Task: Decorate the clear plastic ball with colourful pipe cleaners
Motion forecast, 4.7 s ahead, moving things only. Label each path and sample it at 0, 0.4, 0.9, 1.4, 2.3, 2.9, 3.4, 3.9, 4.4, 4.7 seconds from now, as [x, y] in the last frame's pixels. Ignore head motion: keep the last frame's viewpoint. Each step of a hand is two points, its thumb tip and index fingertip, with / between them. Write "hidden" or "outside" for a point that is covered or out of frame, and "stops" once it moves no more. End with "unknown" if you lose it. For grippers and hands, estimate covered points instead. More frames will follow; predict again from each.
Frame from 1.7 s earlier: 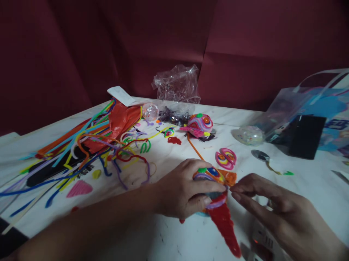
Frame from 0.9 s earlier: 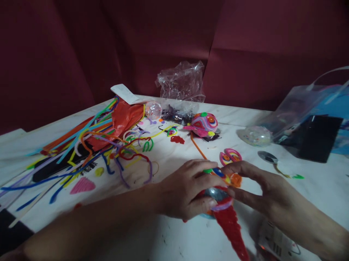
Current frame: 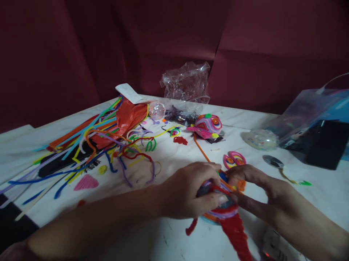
clear plastic ball decorated with colourful pipe cleaners: [219, 196] [222, 197] [227, 200] [226, 201] [225, 201] stops
left hand: [224, 201]/[224, 188] [217, 187]/[211, 186] [218, 186]/[214, 188] [213, 186]/[210, 190] [213, 188]/[208, 189] [218, 189]/[209, 190] [213, 186]/[208, 189] [213, 189]/[208, 192] [215, 188]/[208, 192] [216, 187]/[209, 189]
right hand: [229, 188]/[230, 189] [231, 192]/[230, 192] [233, 193]/[232, 194] [232, 195]/[228, 196] [230, 189]/[228, 196] [225, 191]/[231, 189] [228, 191]/[227, 187] [227, 190]/[227, 191] [226, 187]/[229, 191] [230, 190]/[232, 193]

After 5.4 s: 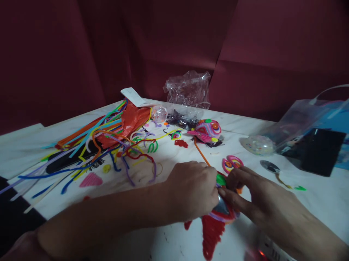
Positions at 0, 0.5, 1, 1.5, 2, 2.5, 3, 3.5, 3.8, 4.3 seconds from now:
left hand: [214, 187]/[209, 188] [211, 192]/[208, 187] [217, 189]/[213, 190] [216, 189]/[216, 184] [220, 189]/[219, 188] [218, 188]/[217, 185] [218, 187]/[216, 184] [218, 188]/[216, 184] [221, 189]/[215, 183] [217, 187]/[213, 182]
right hand: [227, 188]/[226, 191] [223, 190]/[234, 195] [229, 194]/[230, 197] [232, 198]/[233, 202] [233, 198]/[236, 203] [235, 195]/[238, 198] [240, 204]/[237, 198] [239, 204]/[236, 197] [238, 204]/[236, 199] [239, 202]/[234, 197]

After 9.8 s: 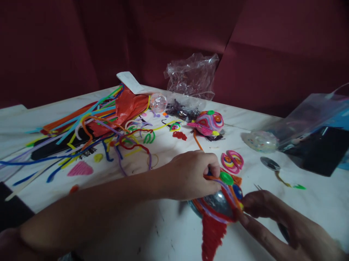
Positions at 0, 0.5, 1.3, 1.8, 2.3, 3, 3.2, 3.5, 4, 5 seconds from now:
left hand: [217, 187]/[215, 181] [218, 187]/[216, 182] [219, 190]/[217, 183] [218, 190]/[216, 183] [219, 184]/[212, 176] [214, 194]/[214, 175] [215, 194]/[215, 177] [214, 187]/[216, 179] [226, 216]/[219, 185] [212, 194]/[215, 183]

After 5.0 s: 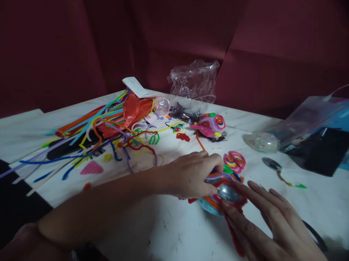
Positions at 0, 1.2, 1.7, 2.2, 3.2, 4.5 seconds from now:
clear plastic ball decorated with colourful pipe cleaners: [224, 191] [224, 189] [224, 189] [223, 188] [225, 188] [232, 192]
left hand: [216, 189]/[219, 178] [208, 188]/[218, 177] [212, 180]/[214, 170] [215, 189]/[217, 170] [224, 199]/[221, 169] [227, 182]/[227, 172]
right hand: [246, 221]/[222, 206] [240, 203]/[235, 181] [236, 202]/[234, 180] [237, 204]/[235, 182] [238, 200]/[240, 183] [240, 206]/[236, 185]

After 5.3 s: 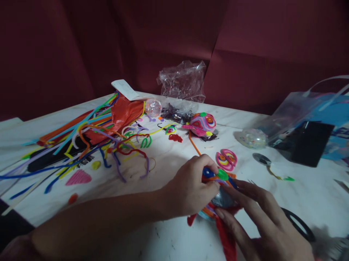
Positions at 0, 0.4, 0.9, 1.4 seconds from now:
left hand: [213, 184]/[218, 178] [212, 184]/[217, 175] [217, 205]/[209, 181] [205, 186]/[204, 191]
right hand: [226, 210]/[223, 187] [230, 216]/[228, 195] [231, 217]/[226, 186] [233, 220]/[224, 189]

